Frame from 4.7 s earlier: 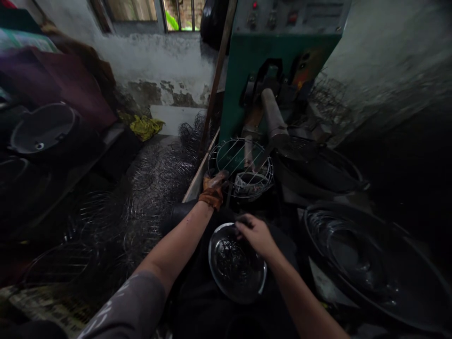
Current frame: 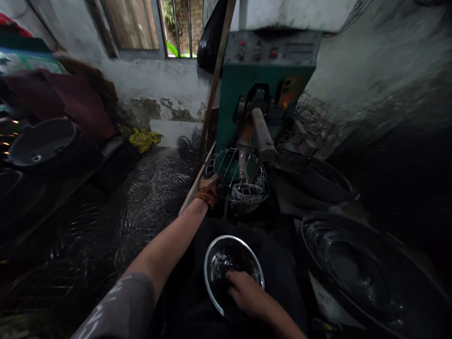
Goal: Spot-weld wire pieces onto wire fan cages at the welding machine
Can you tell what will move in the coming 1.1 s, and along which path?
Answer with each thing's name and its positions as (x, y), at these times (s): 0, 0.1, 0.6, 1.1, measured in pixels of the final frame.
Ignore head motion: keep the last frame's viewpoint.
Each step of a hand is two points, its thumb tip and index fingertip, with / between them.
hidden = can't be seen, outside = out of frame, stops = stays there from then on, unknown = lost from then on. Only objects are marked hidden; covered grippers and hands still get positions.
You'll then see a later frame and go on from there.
right hand: (233, 292)/(222, 290) (232, 299)/(224, 296) (230, 284)/(218, 280) (230, 256)/(228, 254)

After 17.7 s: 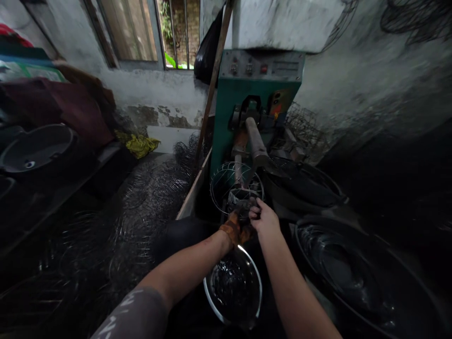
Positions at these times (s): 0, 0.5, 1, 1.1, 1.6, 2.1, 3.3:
round wire fan cage: (237, 189) (241, 193) (238, 201) (239, 200) (240, 200) (242, 199) (245, 202)
left hand: (246, 205)/(252, 213) (240, 205)/(235, 192) (228, 211)/(223, 188) (228, 209)/(224, 188) (228, 208)/(223, 187) (229, 206)/(228, 185) (237, 205)/(230, 183)
right hand: (254, 197)/(258, 200) (251, 186)/(259, 189) (247, 191)/(251, 195) (246, 193)/(250, 196) (247, 194)/(251, 199) (252, 196)/(257, 202) (260, 197)/(266, 205)

